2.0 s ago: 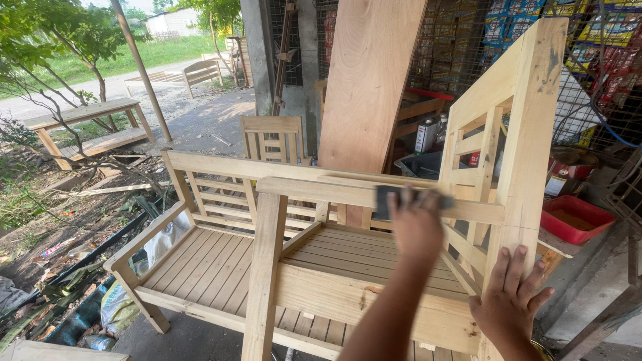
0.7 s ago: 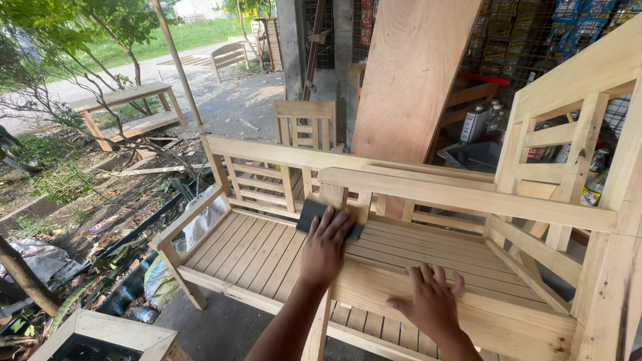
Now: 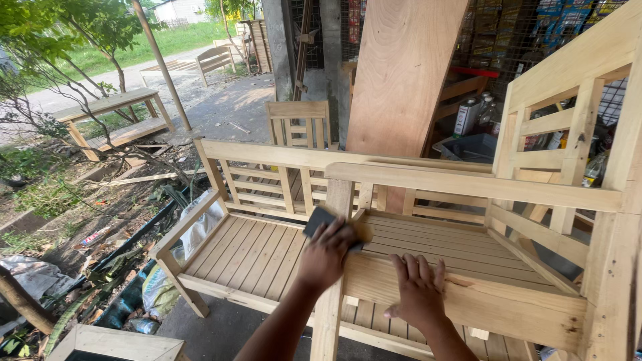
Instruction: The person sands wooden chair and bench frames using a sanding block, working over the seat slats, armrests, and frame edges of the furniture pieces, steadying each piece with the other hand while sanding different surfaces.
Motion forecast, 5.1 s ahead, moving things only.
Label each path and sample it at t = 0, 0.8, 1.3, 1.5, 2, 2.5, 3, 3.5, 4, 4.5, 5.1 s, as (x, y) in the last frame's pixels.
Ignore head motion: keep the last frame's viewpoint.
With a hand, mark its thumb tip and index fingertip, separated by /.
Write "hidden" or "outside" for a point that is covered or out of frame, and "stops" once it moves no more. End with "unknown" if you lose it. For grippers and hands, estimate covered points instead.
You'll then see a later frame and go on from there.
black sanding block: (336, 230) (330, 195) (345, 285) (349, 201) (352, 202) (348, 225) (336, 299) (331, 292) (358, 211) (379, 259) (377, 232)
left hand: (352, 242)/(356, 232) (347, 212)/(359, 189) (349, 306)/(362, 301) (352, 232)/(365, 223) (354, 231)/(367, 224) (351, 250)/(363, 246) (333, 310)/(347, 310) (327, 313)/(343, 310) (366, 244)/(375, 228) (370, 288)/(388, 281) (373, 264)/(391, 253)
right hand: (389, 315)/(395, 256) (413, 306)/(407, 259) (417, 306)/(411, 259) (417, 305)/(412, 260) (417, 308)/(414, 259) (418, 306)/(412, 259) (409, 308)/(403, 259) (403, 306)/(399, 259) (416, 304)/(420, 256) (423, 340)/(424, 289) (417, 308)/(434, 275)

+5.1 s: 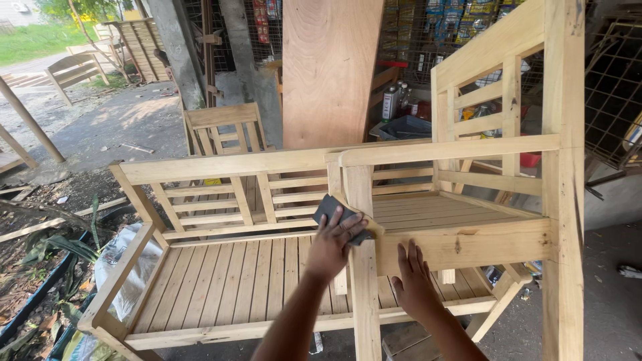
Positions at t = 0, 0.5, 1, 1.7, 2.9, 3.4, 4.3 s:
black sanding block: (346, 220) (351, 301) (346, 250) (345, 259) (347, 297) (349, 311) (347, 320)
left hand: (349, 250)/(364, 235) (367, 294)/(364, 276) (351, 243)/(361, 252) (346, 260)/(364, 276) (350, 301)/(364, 320) (351, 319)/(364, 333) (349, 322)/(366, 340)
right hand: (393, 277)/(401, 244) (379, 260)/(384, 236) (376, 265)/(384, 240) (373, 262)/(382, 236) (370, 304)/(383, 309) (371, 305)/(373, 309) (369, 306)/(372, 311)

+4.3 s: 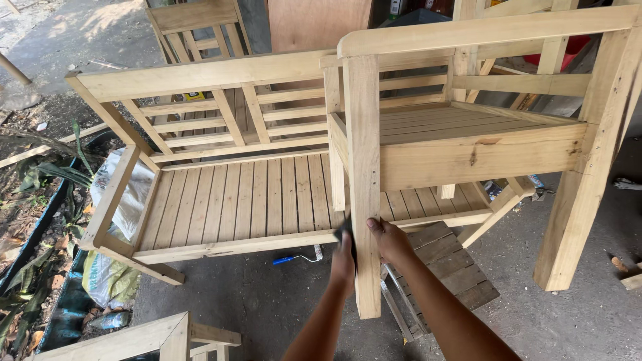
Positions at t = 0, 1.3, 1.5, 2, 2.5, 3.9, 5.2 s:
black sanding block: (344, 232) (342, 199) (339, 195) (349, 250) (345, 262) (346, 270) (346, 270)
left hand: (346, 233)/(363, 249) (344, 199)/(362, 208) (342, 194)/(356, 194) (346, 241)/(361, 249) (345, 253)/(360, 261) (345, 256)/(361, 264) (347, 255)/(362, 266)
right hand: (367, 218)/(369, 223) (362, 213)/(376, 198) (365, 208)/(356, 181) (365, 271)/(355, 222) (363, 276)/(352, 221) (370, 265)/(352, 228) (376, 268)/(357, 229)

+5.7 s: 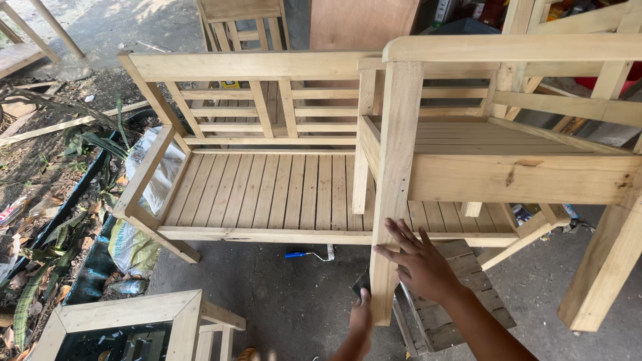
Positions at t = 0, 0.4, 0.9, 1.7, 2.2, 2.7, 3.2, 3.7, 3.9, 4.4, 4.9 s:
black sanding block: (362, 285) (365, 271) (362, 273) (366, 222) (356, 229) (340, 260) (347, 236) (354, 240) (347, 243) (346, 253) (342, 258)
left hand: (364, 275)/(369, 286) (366, 266)/(378, 271) (365, 267)/(373, 273) (367, 236)/(373, 239) (358, 238)/(363, 241) (343, 259)/(340, 264) (352, 239)/(337, 245) (354, 241)/(347, 241) (350, 238)/(352, 247) (348, 248)/(347, 253) (346, 253)/(352, 262)
right hand: (396, 268)/(373, 241) (399, 258)/(386, 221) (407, 250)/(386, 222) (413, 252)/(383, 220) (401, 237)/(382, 210) (383, 236)/(364, 202) (395, 222)/(364, 195) (401, 222)/(371, 196) (405, 218)/(373, 196) stops

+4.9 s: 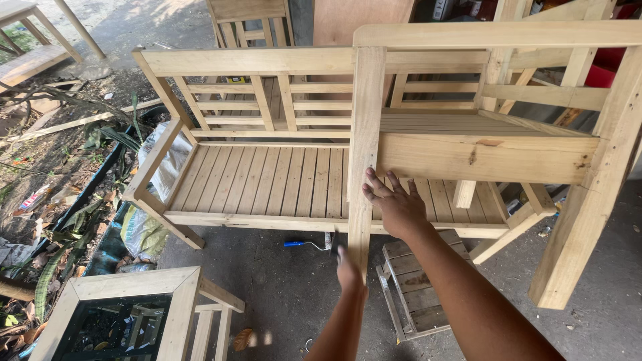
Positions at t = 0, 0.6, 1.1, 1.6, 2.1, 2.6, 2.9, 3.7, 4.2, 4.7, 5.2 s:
black sanding block: (336, 246) (346, 216) (344, 223) (338, 197) (337, 210) (337, 214) (338, 209) (339, 247) (340, 229) (341, 232) (336, 247)
left hand: (339, 241)/(346, 250) (348, 226)/(341, 230) (345, 233)/(337, 244) (337, 209)/(350, 215) (335, 218)/(342, 233) (337, 220)/(352, 235) (337, 212)/(352, 223) (340, 235)/(355, 246) (342, 215)/(351, 226) (343, 218)/(353, 230) (337, 230)/(337, 244)

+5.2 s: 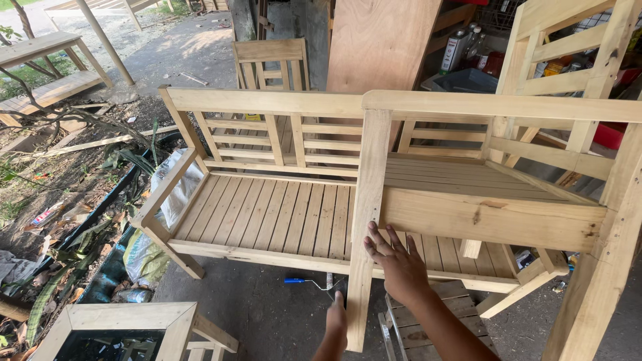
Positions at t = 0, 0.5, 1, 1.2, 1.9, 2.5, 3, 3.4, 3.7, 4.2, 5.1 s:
black sanding block: (339, 290) (341, 282) (349, 276) (353, 242) (350, 295) (355, 233) (353, 247) (352, 247) (346, 297) (342, 306) (347, 262)
left hand: (341, 273)/(341, 286) (341, 262)/(351, 270) (347, 260)/(355, 271) (351, 244)/(366, 254) (354, 278)/(364, 290) (351, 235)/(368, 242) (348, 246)/(361, 260) (351, 243)/(364, 253) (350, 280)/(357, 294) (348, 291)/(356, 305) (345, 260)/(351, 270)
right hand: (400, 264)/(364, 239) (395, 271)/(361, 249) (385, 271)/(368, 245) (387, 271)/(369, 246) (392, 270)/(371, 246) (396, 273)/(370, 248) (395, 243)/(420, 203) (391, 229)/(434, 201) (389, 234)/(431, 203) (386, 245)/(429, 205) (387, 254)/(428, 205)

